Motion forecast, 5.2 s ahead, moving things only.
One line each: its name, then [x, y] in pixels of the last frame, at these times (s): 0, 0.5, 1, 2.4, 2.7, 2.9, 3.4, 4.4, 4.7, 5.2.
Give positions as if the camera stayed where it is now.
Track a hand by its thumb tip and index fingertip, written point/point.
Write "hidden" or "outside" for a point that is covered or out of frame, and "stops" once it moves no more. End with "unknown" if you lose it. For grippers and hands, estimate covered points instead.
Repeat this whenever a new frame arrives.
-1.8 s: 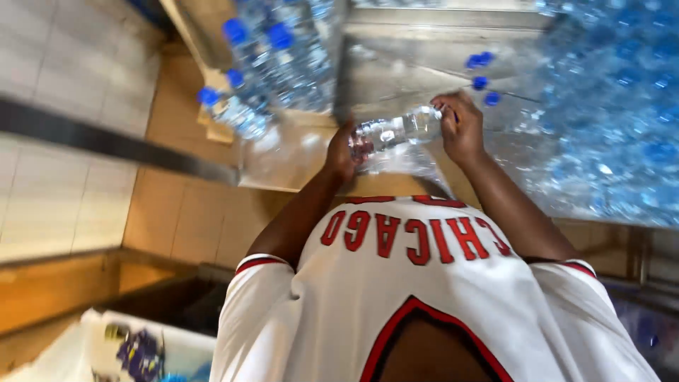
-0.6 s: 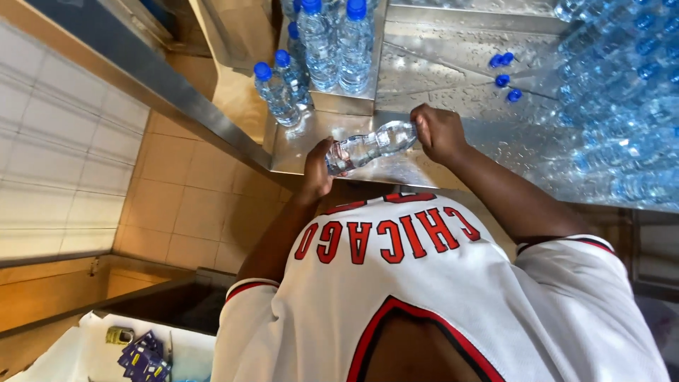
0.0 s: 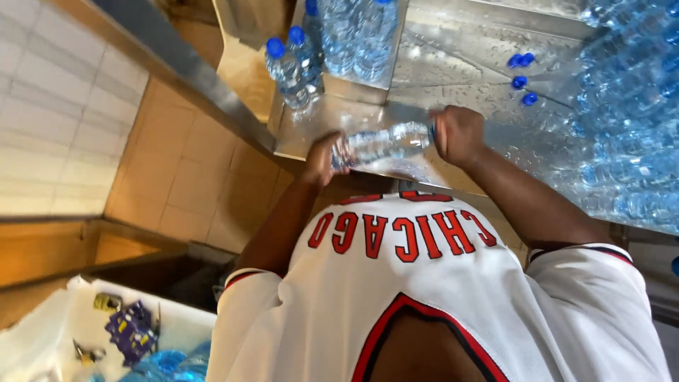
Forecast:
small clear water bottle: [384, 143] [352, 133] [297, 117] [300, 105] stops
small clear water bottle: hidden hidden hidden [647, 1] outside [635, 3] [493, 131] [489, 138] [497, 135] [483, 141]
left hand: [344, 128]/[348, 139] [305, 132]/[315, 133] [310, 150]/[305, 138] [435, 124]/[433, 123] [425, 130]/[424, 128] [432, 125]/[431, 122] [495, 147]/[503, 96] [483, 161]/[486, 131] [490, 161]/[490, 128] [473, 162]/[484, 124]
right hand: [437, 125]/[428, 122] [398, 104]/[405, 126] [292, 105]/[299, 94] outside outside outside [519, 92]/[512, 87] [487, 94]/[485, 100] [500, 84]/[500, 88] [502, 131]/[497, 127]

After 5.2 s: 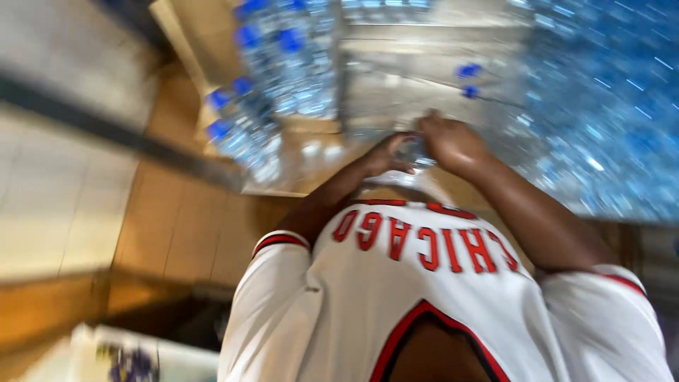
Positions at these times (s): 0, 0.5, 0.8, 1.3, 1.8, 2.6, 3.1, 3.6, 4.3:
small clear water bottle: [414, 152] [351, 141] [321, 149] [271, 164] [249, 162] stops
small clear water bottle: hidden hidden hidden hidden hidden outside outside [487, 40] [408, 132]
blue bottle cap: hidden hidden hidden [287, 127] [228, 147] stops
left hand: [415, 172]/[420, 135] [325, 132]/[322, 129] [270, 142]/[280, 147] [284, 195]/[256, 183] [276, 172]/[240, 177] [380, 156]/[371, 145] [374, 144]/[370, 139] [364, 142]/[361, 144] [376, 121]/[372, 122]
right hand: [422, 142]/[418, 138] [397, 120]/[386, 123] [359, 124]/[363, 121] [278, 136]/[285, 134] [277, 173]/[266, 152] [463, 93]/[472, 95] outside unknown

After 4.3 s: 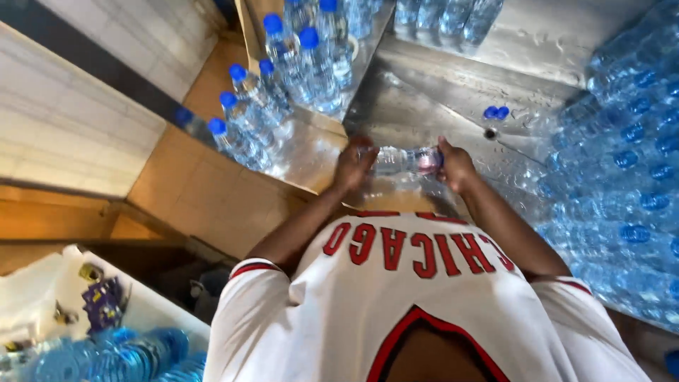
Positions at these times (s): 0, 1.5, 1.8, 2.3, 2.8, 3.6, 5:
small clear water bottle: [398, 161] [289, 143] [280, 115] [270, 113] stops
small clear water bottle: hidden hidden hidden hidden hidden [573, 233] [394, 175]
blue bottle cap: hidden [273, 126] [264, 93] [250, 90] stops
left hand: [369, 142]/[366, 142] [298, 170]/[283, 154] [310, 164]/[298, 143] [329, 160]/[324, 165] [376, 149]/[375, 153] [360, 166]/[361, 167] [414, 188]/[391, 153]
right hand: [443, 135]/[433, 148] [278, 134]/[285, 125] [267, 109]/[262, 82] [450, 116]/[454, 117] [528, 67]/[540, 61] [599, 209]/[606, 218] [366, 148]/[368, 150]

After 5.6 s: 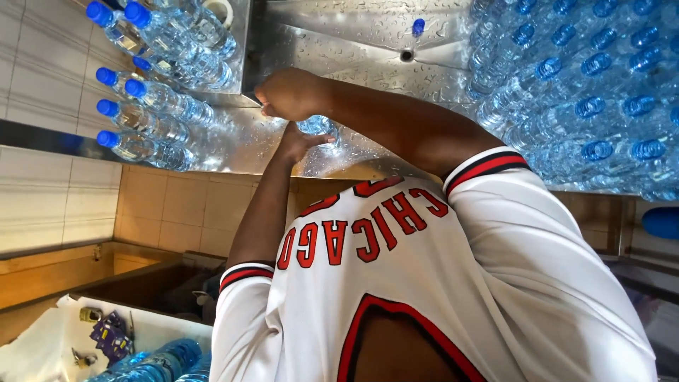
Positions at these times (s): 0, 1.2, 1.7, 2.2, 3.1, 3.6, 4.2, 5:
small clear water bottle: [315, 125] outside outside outside [268, 131] [286, 140] [246, 145] [196, 117]
blue bottle cap: hidden hidden hidden hidden [321, 108] hidden hidden [154, 99]
left hand: [335, 137]/[304, 108] outside outside outside [281, 121]/[280, 115] [295, 142]/[293, 130] [263, 145]/[265, 134] [241, 112]/[192, 115]

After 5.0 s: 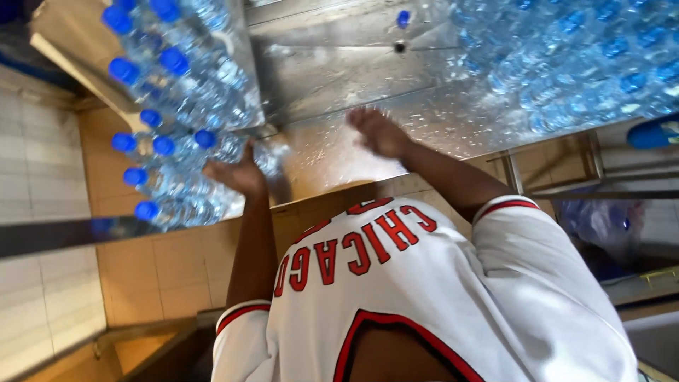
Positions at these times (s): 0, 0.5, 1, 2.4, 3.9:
blue bottle cap: [403, 18] [389, 28] hidden [373, 92] hidden
left hand: [252, 141]/[202, 158] [230, 166]/[204, 186] [302, 133]/[291, 137] [272, 135]/[280, 137] [254, 180]/[223, 198]
right hand: [355, 143]/[351, 123] [379, 47]/[378, 38] [518, 6]/[492, 27] [369, 95]/[376, 87] [295, 175]/[301, 165]

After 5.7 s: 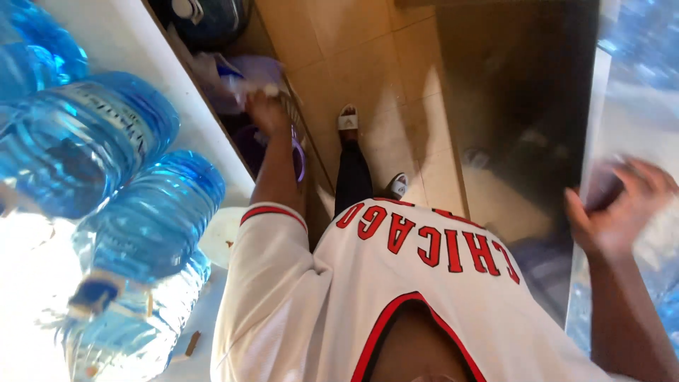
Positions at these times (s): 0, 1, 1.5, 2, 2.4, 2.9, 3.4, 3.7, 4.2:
plastic bag of blue caps: [246, 83] [538, 250] outside outside outside outside outside outside outside
left hand: [244, 90]/[253, 95] [481, 221]/[440, 222] [533, 152]/[514, 106] outside outside outside outside [599, 194]/[589, 161] [661, 270]/[669, 200]
right hand: [570, 190]/[613, 167] [560, 144]/[562, 106] outside outside outside outside outside outside outside

